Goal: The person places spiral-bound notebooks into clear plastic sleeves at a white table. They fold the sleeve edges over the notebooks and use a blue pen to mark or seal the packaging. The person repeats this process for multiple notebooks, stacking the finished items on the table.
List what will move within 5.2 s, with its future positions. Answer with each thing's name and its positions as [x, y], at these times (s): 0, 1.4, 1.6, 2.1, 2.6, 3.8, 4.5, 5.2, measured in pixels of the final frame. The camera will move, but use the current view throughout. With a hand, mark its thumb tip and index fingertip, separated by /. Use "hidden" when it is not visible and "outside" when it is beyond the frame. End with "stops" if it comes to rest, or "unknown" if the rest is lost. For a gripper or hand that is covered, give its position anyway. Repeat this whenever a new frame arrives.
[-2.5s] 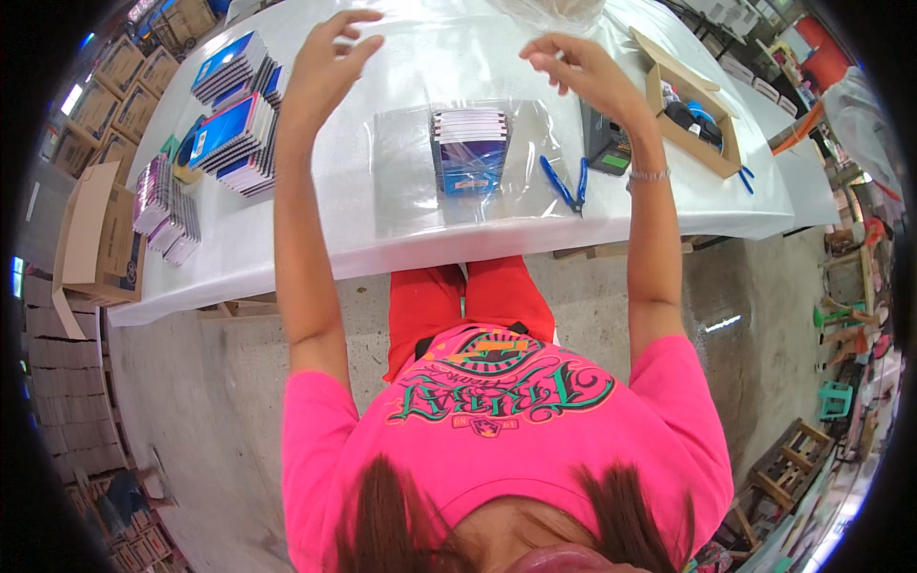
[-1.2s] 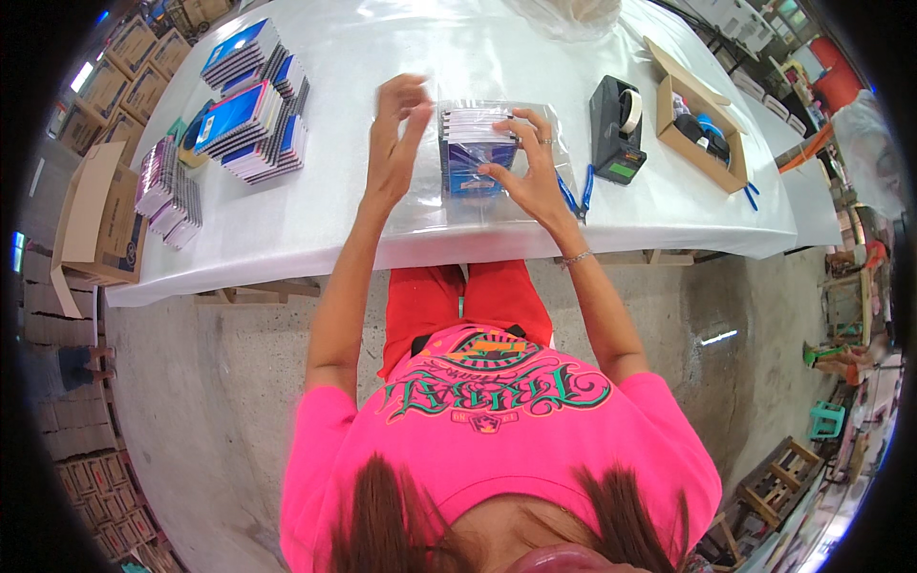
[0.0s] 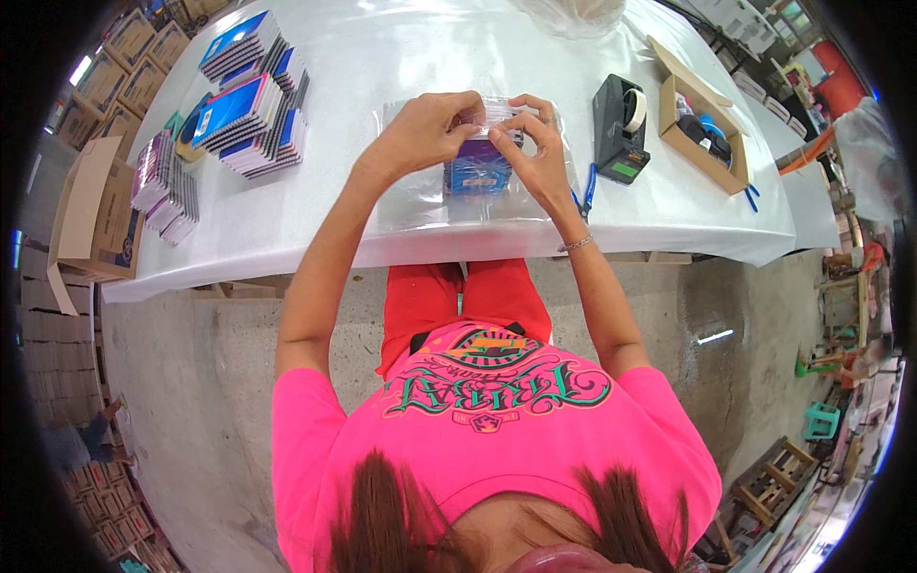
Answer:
plastic-wrapped bundle of purple-blue spiral notebooks: [477, 152] [480, 150] [481, 151] [477, 153] [480, 154] [496, 146] stops
left hand: [474, 127]/[476, 120] [472, 113]/[479, 105] [473, 114]/[479, 111] [476, 122]/[479, 112] [479, 152]/[494, 129] [484, 149]/[488, 136] [476, 146]/[482, 147] [480, 150]/[488, 141]
right hand: [492, 137]/[498, 132] [494, 116]/[486, 104] [494, 115]/[490, 103] [492, 147]/[492, 113] [494, 152]/[495, 131] [656, 161]/[651, 168] [534, 153]/[529, 166] [499, 140]/[500, 159]

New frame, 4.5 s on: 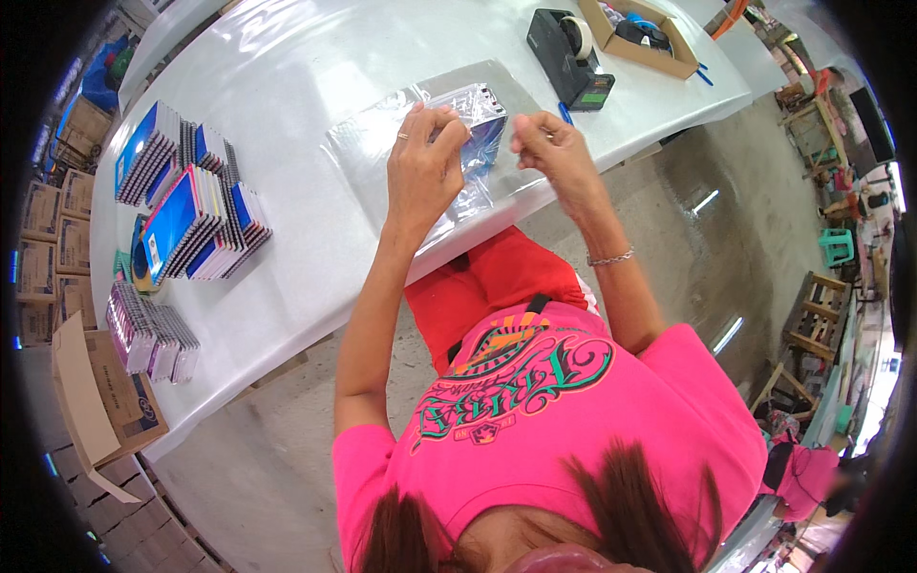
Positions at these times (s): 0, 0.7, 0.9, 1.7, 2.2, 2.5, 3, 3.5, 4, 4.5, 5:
plastic-wrapped bundle of purple-blue spiral notebooks: [474, 126] [470, 130] [466, 131] [429, 108] [74, 290] [117, 316] [116, 328] stops
stack of bright blue spiral notebooks: [183, 223] [183, 223] [183, 223] [183, 223] [183, 223] [183, 223] [183, 223] [187, 209] [462, 145] [459, 142] [460, 135]
left hand: [454, 136]/[462, 134] [461, 138]/[467, 126] [472, 149]/[473, 102] [435, 138]/[411, 61] [89, 336]/[53, 327] [132, 347]/[99, 332] [144, 264]/[186, 259] [165, 226]/[147, 227] [465, 166]/[418, 112] [460, 170]/[402, 125] [454, 160]/[408, 126]
right hand: [517, 120]/[514, 134] [476, 121]/[484, 139] [476, 122]/[486, 142] [494, 160]/[512, 166] [543, 116]/[557, 130] [539, 136]/[554, 146] [288, 112]/[281, 124] [225, 169]/[219, 155] [493, 162]/[463, 97] [484, 167]/[461, 105] [481, 156]/[466, 102]

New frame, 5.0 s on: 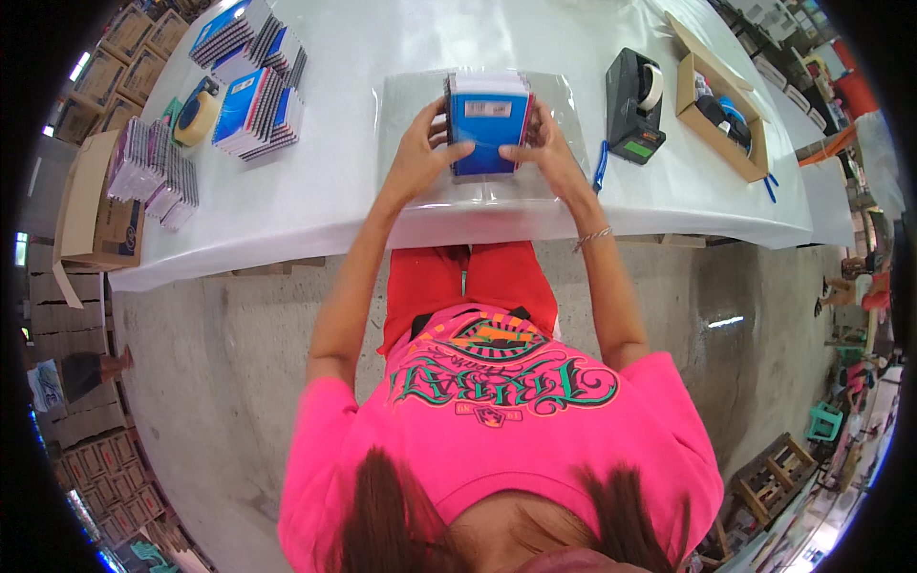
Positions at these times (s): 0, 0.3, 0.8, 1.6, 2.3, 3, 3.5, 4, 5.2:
stack of bright blue spiral notebooks: [489, 125] [493, 107] [482, 121] stops
left hand: [474, 145]/[451, 100] [485, 108]/[477, 111] [470, 117]/[465, 128] [472, 116]/[467, 127] [574, 180]/[564, 162] [556, 152]/[546, 147] [535, 197]/[545, 205] [475, 177]/[487, 177] [410, 135]/[374, 117]
right hand: [501, 153]/[515, 102] [510, 112]/[507, 105] [496, 124]/[494, 126] [498, 118]/[493, 125] [583, 183]/[593, 169] [583, 179]/[598, 172] [569, 146]/[587, 120] [573, 142]/[576, 122] [552, 110]/[557, 115]

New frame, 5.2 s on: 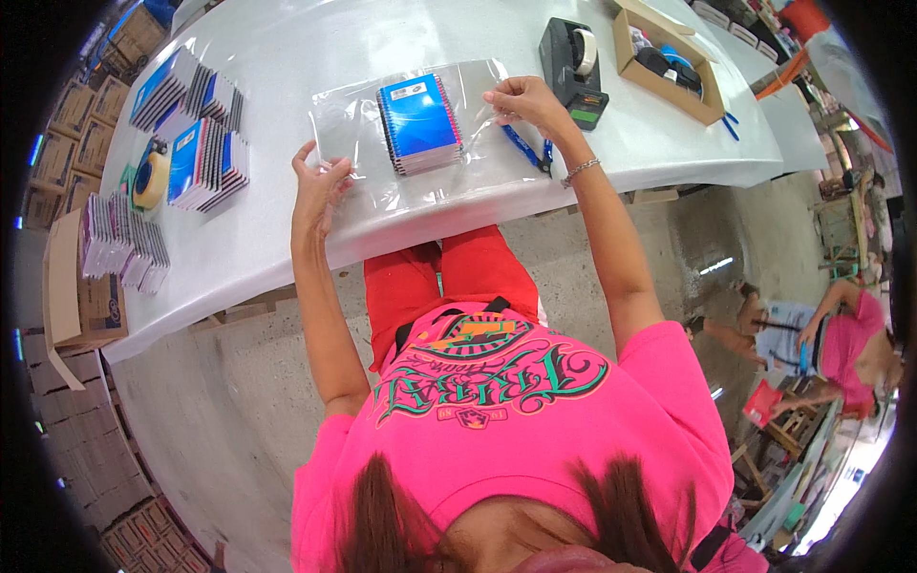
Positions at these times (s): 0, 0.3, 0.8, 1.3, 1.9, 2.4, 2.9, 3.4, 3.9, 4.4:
left hand: [350, 155]/[314, 145] [350, 122]/[338, 128] [362, 99]/[367, 113] [400, 97]/[391, 106] [390, 131]/[397, 112] [426, 150]/[416, 96] [435, 153]/[424, 97] [435, 150]/[420, 94] [386, 103]/[385, 76] [423, 134]/[414, 107]
right hand: [485, 96]/[492, 100] [462, 92]/[471, 98] [442, 88]/[460, 97] [425, 107]/[434, 111] [431, 112]/[437, 110] [431, 101]/[436, 105] [426, 100]/[440, 116] [448, 129]/[429, 102] [435, 133]/[422, 96] [437, 124]/[430, 91]

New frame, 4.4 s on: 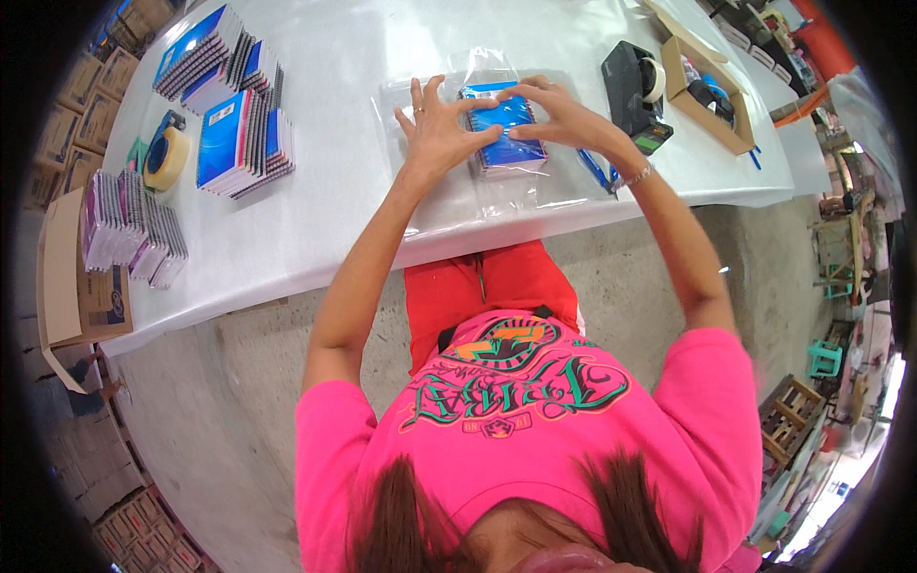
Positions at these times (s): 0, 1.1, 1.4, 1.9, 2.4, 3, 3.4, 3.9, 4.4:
stack of bright blue spiral notebooks: [504, 127] [503, 127] [501, 127] [503, 130] [499, 126] [524, 116] [508, 134] [507, 143] [507, 141]
left hand: [498, 138]/[488, 108] [495, 138]/[486, 106] [497, 139]/[485, 104] [498, 134]/[485, 102] [477, 118]/[447, 95] [511, 124]/[447, 66] [497, 135]/[444, 87] [494, 125]/[487, 103] [489, 104]/[481, 92]
right hand: [513, 130]/[507, 95] [662, 151]/[658, 156] [612, 124]/[614, 132] [490, 118]/[504, 117] [494, 112]/[525, 101] [531, 123]/[554, 64] [530, 139]/[549, 86] [512, 132]/[515, 100] [518, 104]/[514, 88]

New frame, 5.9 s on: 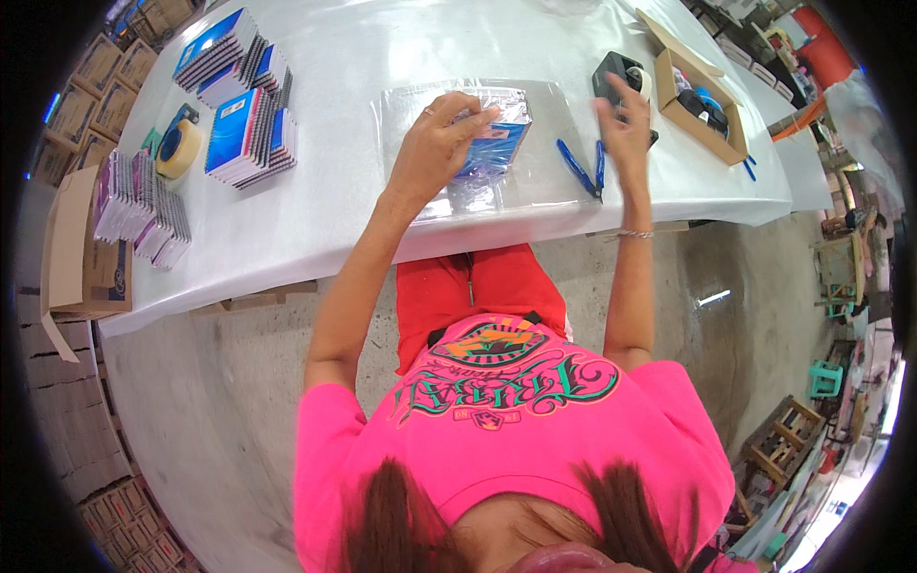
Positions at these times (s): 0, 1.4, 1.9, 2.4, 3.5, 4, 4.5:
stack of bright blue spiral notebooks: [490, 133] [491, 134] [490, 133] [501, 115] [480, 127] stops
clear plastic wrapping sheet: [490, 133] [491, 134] [490, 133] [501, 115] [480, 124] stops
left hand: [476, 132]/[502, 115] [483, 137]/[491, 131] [486, 137]/[498, 115] [526, 144]/[520, 80] [453, 111]/[450, 100] [438, 57]/[450, 36] [458, 116]/[451, 96]
right hand: [593, 100]/[608, 79] [535, 124]/[535, 140] [506, 122]/[514, 141] [489, 171]/[503, 183] [516, 116]/[512, 89] [500, 48]/[488, 34] [501, 109]/[500, 95]

